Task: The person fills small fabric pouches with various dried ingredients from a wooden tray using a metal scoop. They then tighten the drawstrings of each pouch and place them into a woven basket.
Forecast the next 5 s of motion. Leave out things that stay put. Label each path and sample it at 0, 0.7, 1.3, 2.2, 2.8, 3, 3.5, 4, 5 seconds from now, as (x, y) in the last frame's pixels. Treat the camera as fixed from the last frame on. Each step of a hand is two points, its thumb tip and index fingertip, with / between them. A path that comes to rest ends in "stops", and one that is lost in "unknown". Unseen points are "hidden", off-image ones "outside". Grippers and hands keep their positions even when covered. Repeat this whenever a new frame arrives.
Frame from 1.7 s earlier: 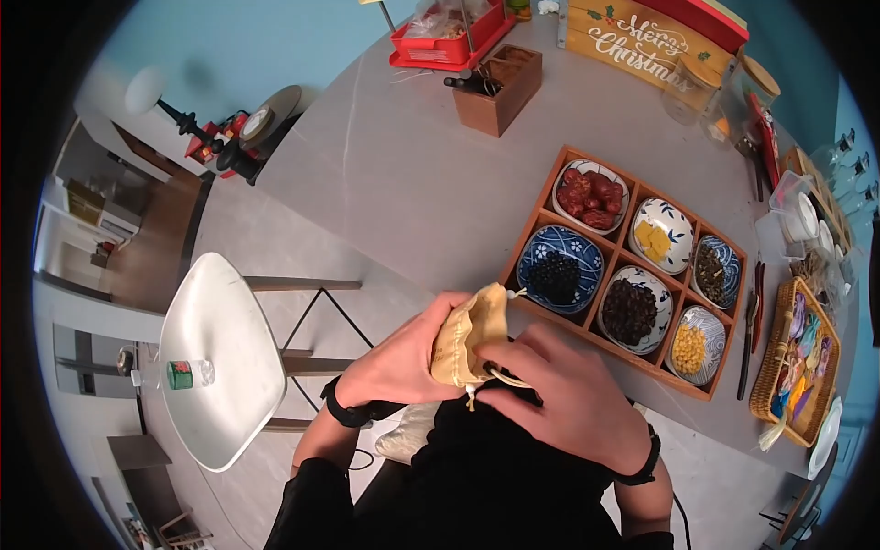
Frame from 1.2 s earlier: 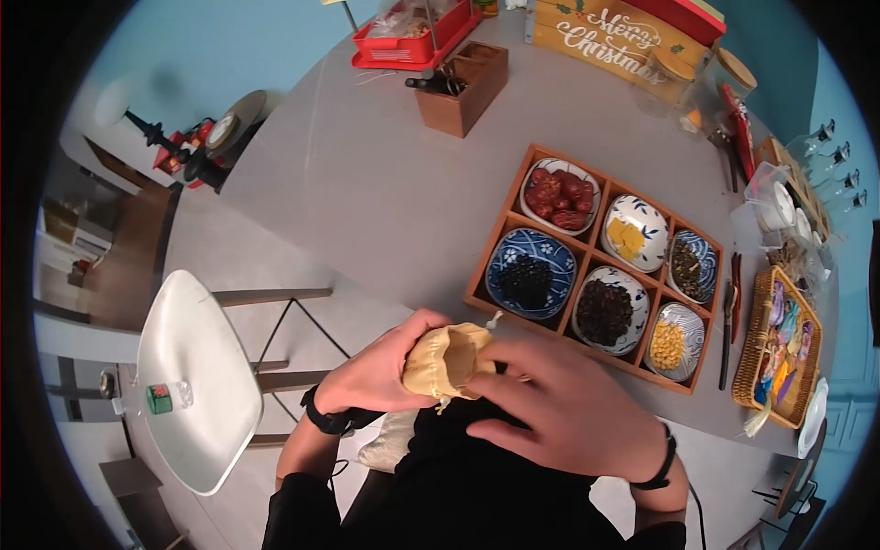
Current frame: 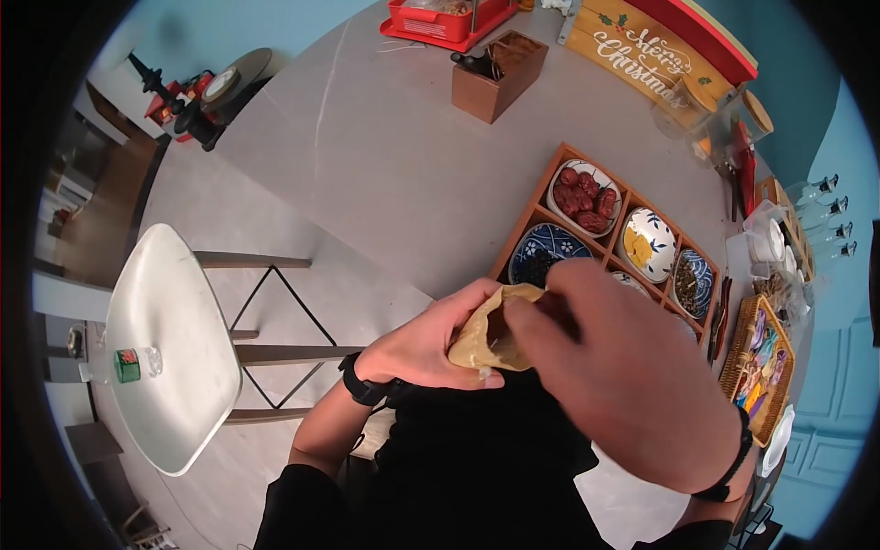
yellow drawstring pouch with tassel: (492, 331) (504, 368) (508, 394) (497, 354) (583, 390) (603, 385) (625, 376) (612, 362) (651, 398)
dried red date: hidden hidden hidden (657, 222) (578, 402) (595, 383) hidden hidden hidden
left hand: (501, 382)/(518, 303) (514, 413)/(550, 340) (497, 426)/(539, 357) (497, 412)/(521, 317) (559, 450)/(617, 398) (597, 435)/(630, 381) (614, 359)/(627, 352) (602, 320)/(612, 327) (660, 355)/(659, 378)
right hand: (561, 354)/(530, 317) (527, 389)/(520, 362) (544, 388)/(541, 376) (660, 261)/(675, 216) (601, 407)/(611, 363) (623, 391)/(636, 374) (640, 387)/(648, 374) (643, 379)/(637, 386) (611, 401)/(662, 358)

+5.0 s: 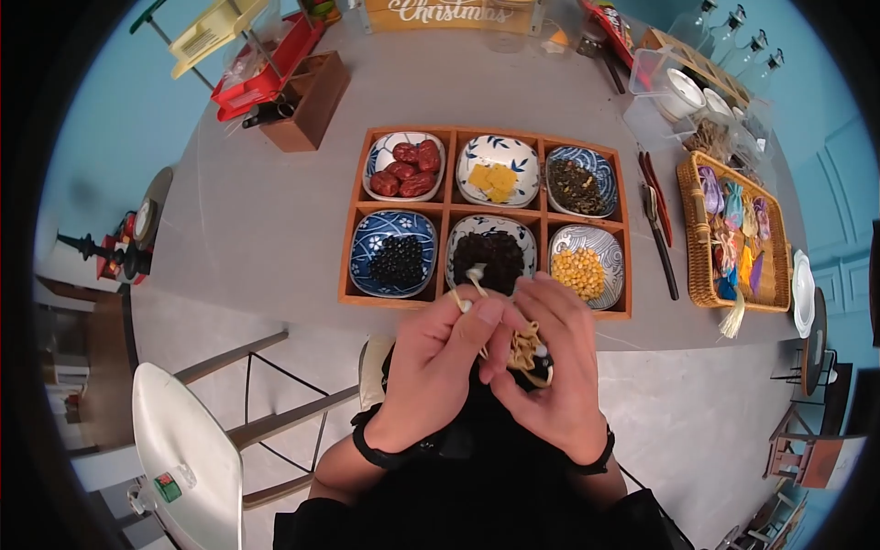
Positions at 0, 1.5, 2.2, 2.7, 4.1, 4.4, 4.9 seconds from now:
yellow drawstring pouch with tassel: (525, 349) (539, 421) (612, 381) (778, 305) (741, 242) stops
left hand: (487, 300)/(516, 324) (536, 399)/(545, 375) (622, 360)/(621, 339) (445, 352)/(457, 317) (282, 236)/(300, 280) (289, 238)/(306, 282) (285, 246)/(305, 284)
right hand: (498, 365)/(522, 296) (546, 387)/(547, 363) (598, 390)/(639, 345) (789, 292)/(797, 290) (674, 298)/(674, 287) (675, 303)/(676, 293) (679, 307)/(679, 299)

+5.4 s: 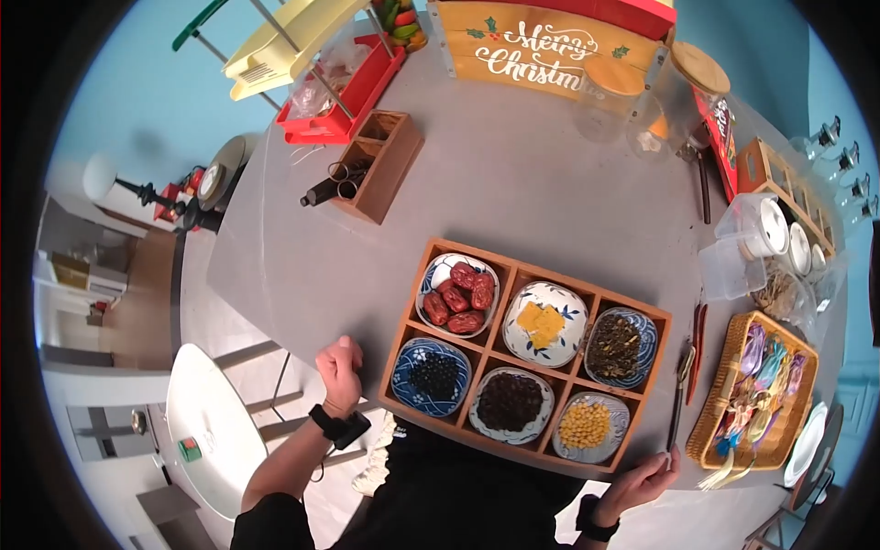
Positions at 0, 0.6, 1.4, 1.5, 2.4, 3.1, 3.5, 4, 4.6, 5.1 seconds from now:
left hand: (341, 334)/(354, 366) (344, 334)/(352, 362) (443, 456)/(439, 452) (458, 438)/(457, 427) (396, 404)/(394, 382) (438, 411)/(441, 401) (417, 387)/(419, 373) (314, 384)/(328, 384) (319, 308)/(337, 292) (469, 361)/(502, 307)
right hand: (663, 457)/(673, 447) (666, 459)/(678, 446) (660, 460)/(678, 451) (660, 459)/(680, 452) (655, 485)/(669, 477) (537, 448)/(539, 434) (564, 448)/(570, 438) (684, 519)/(674, 514) (677, 460)/(678, 444) (492, 508)/(564, 439)

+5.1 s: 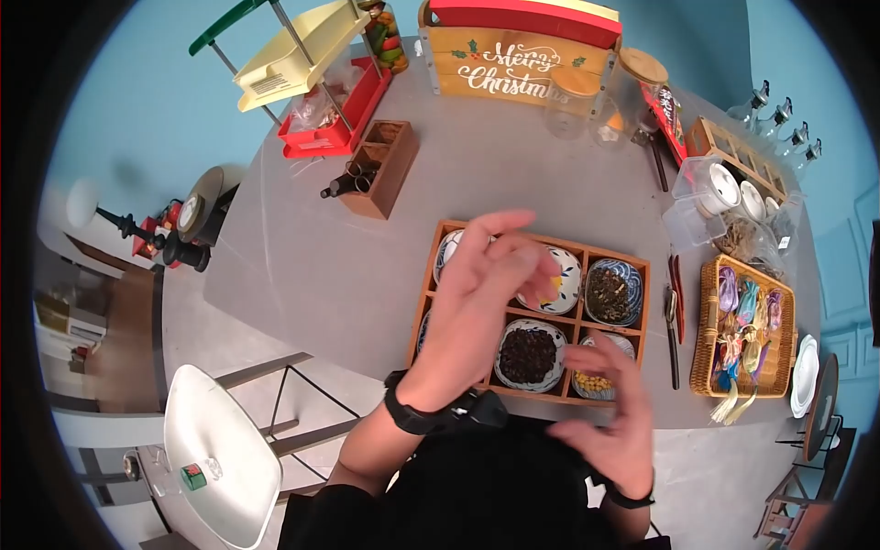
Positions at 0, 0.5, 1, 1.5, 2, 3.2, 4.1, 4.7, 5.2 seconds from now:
yellow drawstring pouch with tassel: (749, 341) (749, 341) (750, 345) (751, 349) (762, 349) (473, 318) (513, 315) (526, 329) (405, 359)
left hand: (521, 250)/(532, 220) (585, 257)/(588, 235) (543, 255)/(559, 259) (422, 308)/(424, 290) (406, 306)/(409, 283) (448, 347)/(445, 327) (484, 332)/(480, 323) (510, 355)/(505, 323) (364, 327)/(404, 325)
right hand: (547, 420)/(593, 333) (514, 415)/(544, 342) (513, 422)/(538, 348) (752, 349)/(759, 353) (761, 352)/(771, 351) (468, 362)/(494, 313) (552, 330)/(565, 334) (536, 375)/(543, 329) (427, 370)/(421, 344)

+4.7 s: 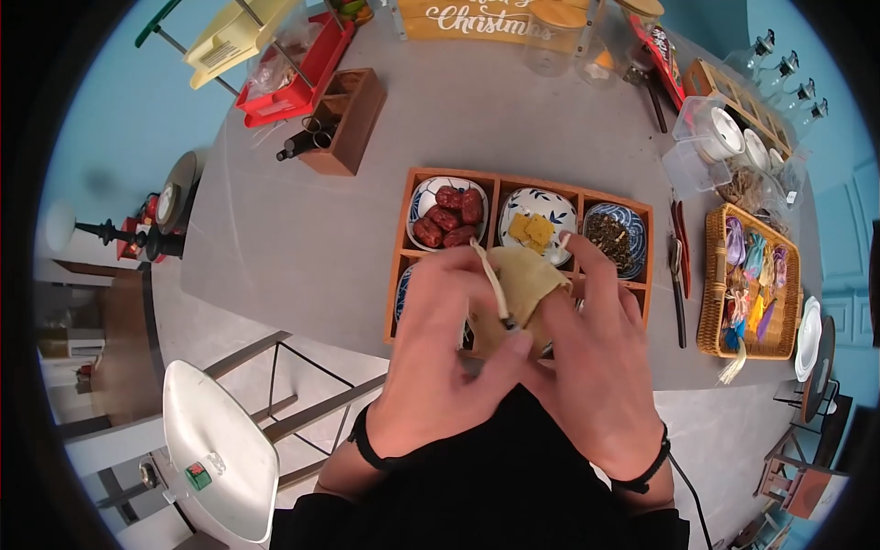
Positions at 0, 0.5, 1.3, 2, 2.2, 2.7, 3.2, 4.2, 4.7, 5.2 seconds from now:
yellow drawstring pouch with tassel: (517, 291) (374, 336) (316, 348) (348, 331) (348, 324) (337, 334) (349, 326) (323, 321) (353, 297) (292, 234)
dried red date: hidden hidden (321, 350) (326, 331) (329, 324) (415, 202) hidden hidden hidden hidden
dried red date: hidden hidden (319, 325) (325, 322) (327, 321) (330, 320) (356, 288) (422, 215) hidden hidden
left hand: (498, 325)/(490, 286) (325, 303)/(373, 295) (299, 324)/(333, 312) (303, 309)/(340, 302) (301, 303)/(338, 293) (308, 312)/(337, 299) (305, 307)/(333, 293) (300, 310)/(320, 297) (314, 304)/(332, 284) (264, 268)/(268, 256)
right hand: (532, 347)/(538, 291) (397, 351)/(386, 321) (446, 210)/(444, 193) (349, 350)/(353, 330) (339, 341)/(337, 301) (414, 210)/(431, 192) (342, 328)/(343, 320) (429, 232)/(439, 205) (340, 304)/(366, 266) (528, 216)/(514, 188)

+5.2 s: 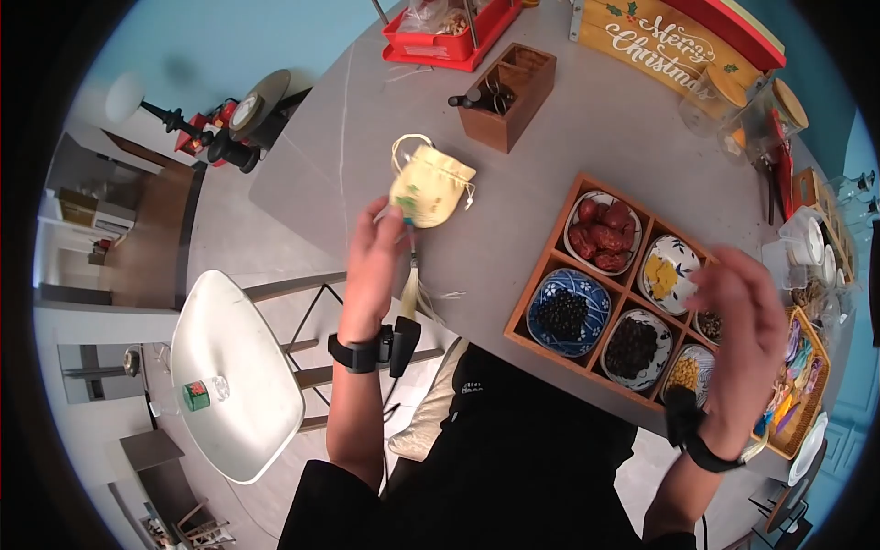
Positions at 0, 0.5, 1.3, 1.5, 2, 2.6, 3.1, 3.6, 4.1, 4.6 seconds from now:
beige pouch with colorful embroidery: hidden hidden (796, 418) (808, 472) (626, 390) (652, 365) (648, 336) (663, 318) (657, 376) (634, 336)
left hand: (393, 211)/(391, 199) (452, 258)/(442, 209) (500, 271)/(508, 241) (597, 332)/(609, 320) (633, 409)/(664, 369) (638, 368)/(639, 315) (633, 338)/(628, 328) (658, 346)/(652, 348) (655, 315)/(665, 313) (611, 297)/(632, 310)
right hand: (728, 279)/(719, 249) (803, 414)/(801, 408) (794, 416)/(799, 414) (811, 472)/(817, 456) (672, 425)/(692, 393) (674, 405)/(680, 394) (668, 373)/(676, 374) (681, 368)/(698, 352) (665, 412)/(687, 376) (651, 370)/(666, 326)

